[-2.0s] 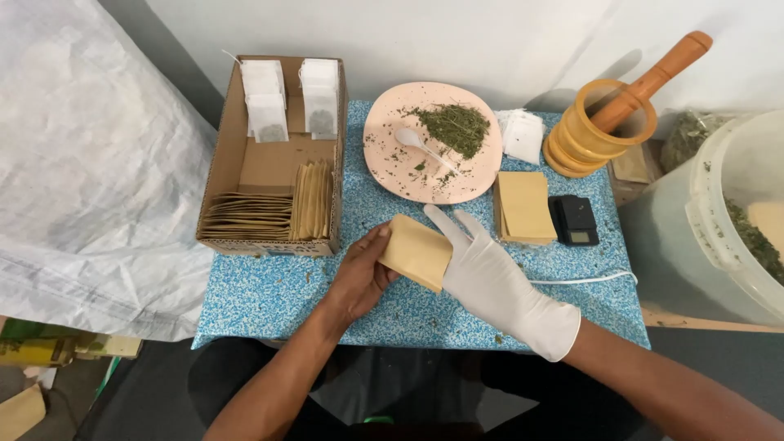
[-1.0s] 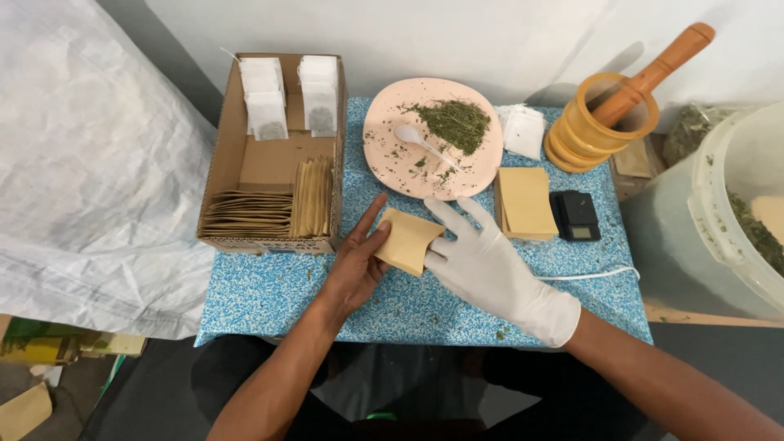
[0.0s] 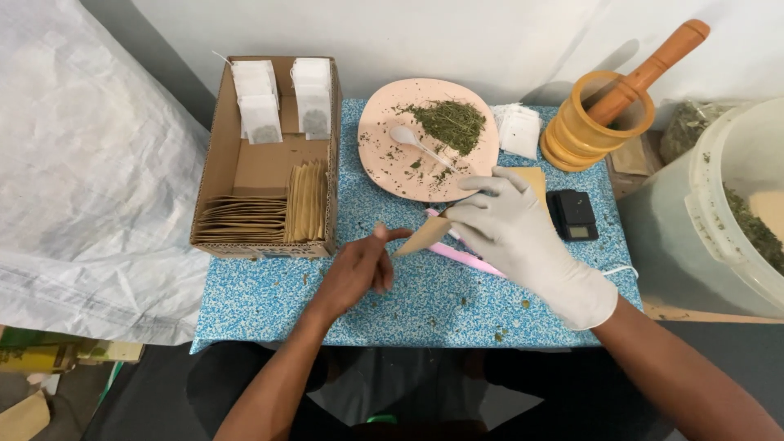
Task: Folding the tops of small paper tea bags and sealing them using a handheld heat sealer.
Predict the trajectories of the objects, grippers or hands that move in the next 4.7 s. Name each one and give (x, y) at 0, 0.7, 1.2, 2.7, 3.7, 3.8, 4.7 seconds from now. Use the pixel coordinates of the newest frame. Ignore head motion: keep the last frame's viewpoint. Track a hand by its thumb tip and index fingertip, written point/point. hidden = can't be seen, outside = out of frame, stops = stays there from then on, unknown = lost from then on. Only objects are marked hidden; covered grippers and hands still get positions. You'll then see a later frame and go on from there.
left hand: (378, 229)/(409, 235) (405, 243)/(416, 230) (412, 230)/(422, 223) (416, 247)/(429, 231) (386, 238)/(399, 234) (410, 235)/(418, 227) (419, 249)/(425, 237)
right hand: (453, 221)/(450, 221) (446, 227)/(435, 218) (453, 218)/(467, 173) (455, 243)/(458, 249) (414, 252)/(421, 254) (418, 249)/(424, 253) (418, 249)/(431, 268)

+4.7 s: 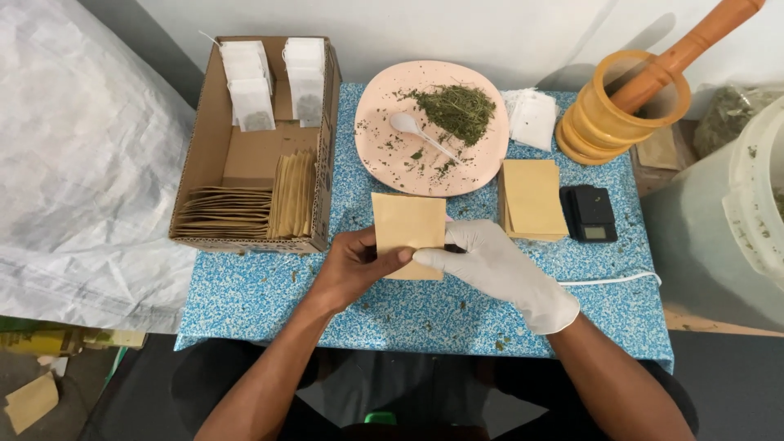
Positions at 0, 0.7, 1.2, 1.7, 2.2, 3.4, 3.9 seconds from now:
brown paper pouch: (409, 235) (409, 245) (411, 251) (411, 255) (410, 256) (412, 268) (411, 271)
left hand: (409, 250)/(417, 236) (409, 256)/(414, 242) (403, 256)/(409, 248) (405, 250)/(353, 265) (392, 241)/(392, 251) (392, 241)/(395, 243) (389, 237)/(392, 243)
right hand: (405, 251)/(419, 272) (405, 255)/(419, 280) (409, 257)/(424, 285) (413, 257)/(452, 278) (414, 253)/(444, 274) (419, 242)/(434, 260) (422, 239)/(430, 255)

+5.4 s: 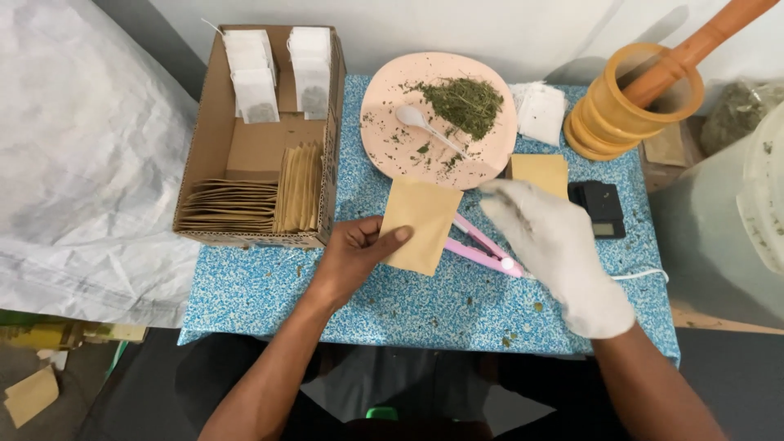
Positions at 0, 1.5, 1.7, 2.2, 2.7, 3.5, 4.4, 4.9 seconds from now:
brown paper pouch: (419, 225) (407, 220) (411, 220) (422, 230) (423, 232) (424, 236) (425, 239) (417, 253)
pink handheld heat sealer: (480, 247) (502, 211) (478, 218) (449, 213) (447, 213) (449, 217) (450, 218) (438, 233)
left hand: (397, 234)/(404, 239) (388, 229)/(351, 250) (394, 227)/(358, 251) (406, 238)/(386, 258) (407, 239)/(388, 259) (410, 243)/(385, 264) (408, 244)/(387, 265) (407, 246)/(412, 209)
right hand: (483, 202)/(480, 186) (510, 231)/(488, 188) (488, 241)/(470, 206) (454, 239)/(448, 204) (452, 235)/(442, 214) (453, 235)/(440, 214) (453, 236)/(443, 230) (443, 250)/(436, 217)

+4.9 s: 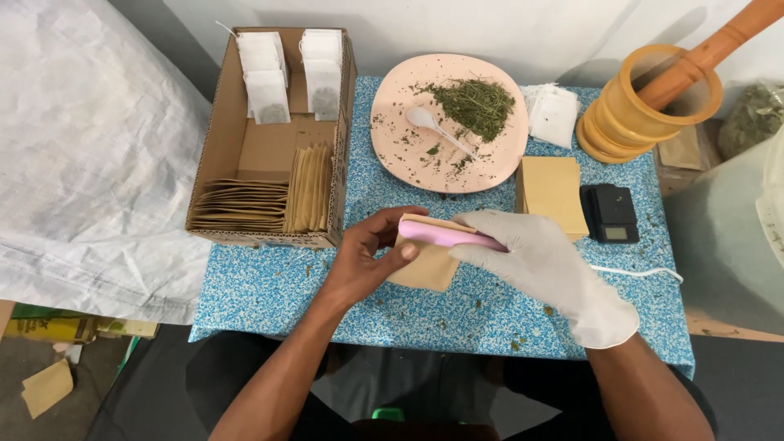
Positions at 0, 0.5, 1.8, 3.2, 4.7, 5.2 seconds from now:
brown paper pouch: (428, 255) (424, 259) (422, 254) (423, 255) (425, 256) (434, 233)
pink handheld heat sealer: (451, 235) (446, 238) (444, 239) (451, 238) (447, 240) (466, 219)
left hand: (418, 247)/(423, 211) (420, 245)/(425, 222) (416, 239)/(421, 217) (415, 240)/(424, 219) (426, 242)/(431, 219) (423, 240)/(431, 237)
right hand: (454, 252)/(447, 219) (449, 255)/(442, 224) (456, 253)/(414, 223) (467, 258)/(454, 219) (449, 249)/(439, 222) (465, 237)/(460, 202)

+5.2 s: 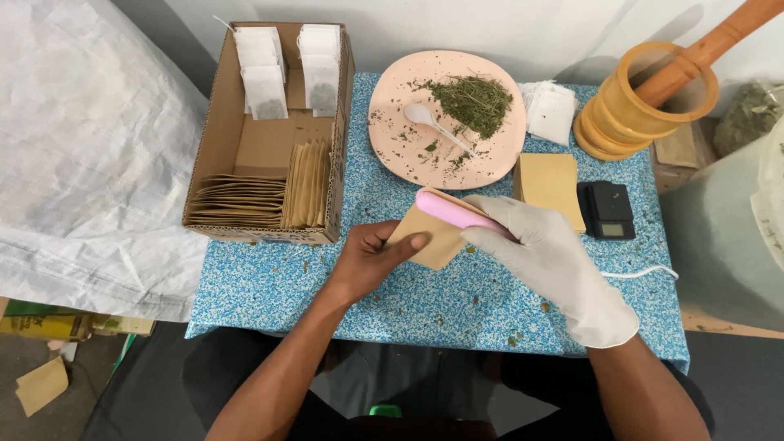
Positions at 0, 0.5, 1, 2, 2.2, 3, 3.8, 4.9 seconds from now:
left hand: (421, 237)/(430, 234) (426, 245)/(432, 244) (434, 250)/(436, 237) (431, 252)/(434, 234) (429, 252)/(433, 235) (429, 252)/(433, 234) (419, 238)/(430, 228) (406, 228)/(425, 237)

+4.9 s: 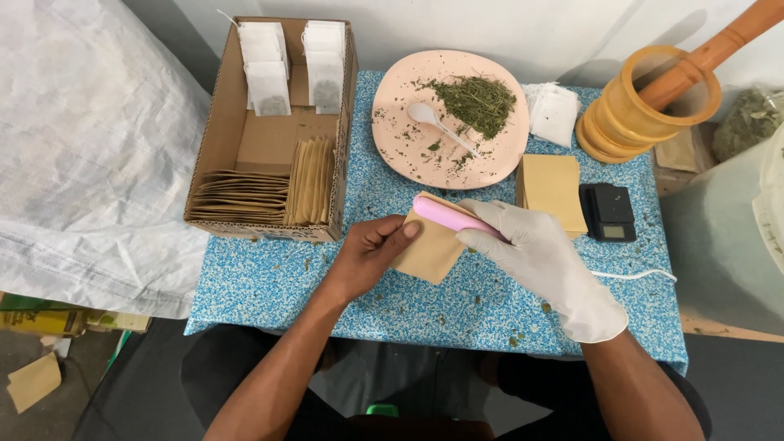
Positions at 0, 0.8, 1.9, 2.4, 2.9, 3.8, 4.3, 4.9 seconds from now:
brown paper pouch: (431, 240) (431, 239) (431, 238) (431, 240) (430, 240) (432, 239) (430, 228) (410, 205)
pink handheld heat sealer: (459, 219) (459, 218) (460, 217) (460, 218) (459, 218) (460, 218) (485, 197) (509, 185)
left hand: (409, 226)/(427, 236) (409, 225)/(424, 239) (407, 224)/(425, 235) (407, 224)/(424, 238) (405, 223)/(423, 236) (409, 222)/(427, 233) (401, 218)/(417, 228) (385, 203)/(376, 236)
right hand: (461, 232)/(457, 201) (462, 231)/(459, 200) (463, 234)/(458, 204) (461, 233)/(456, 203) (461, 233)/(455, 202) (458, 233)/(455, 199) (479, 218)/(483, 174) (504, 211)/(511, 164)

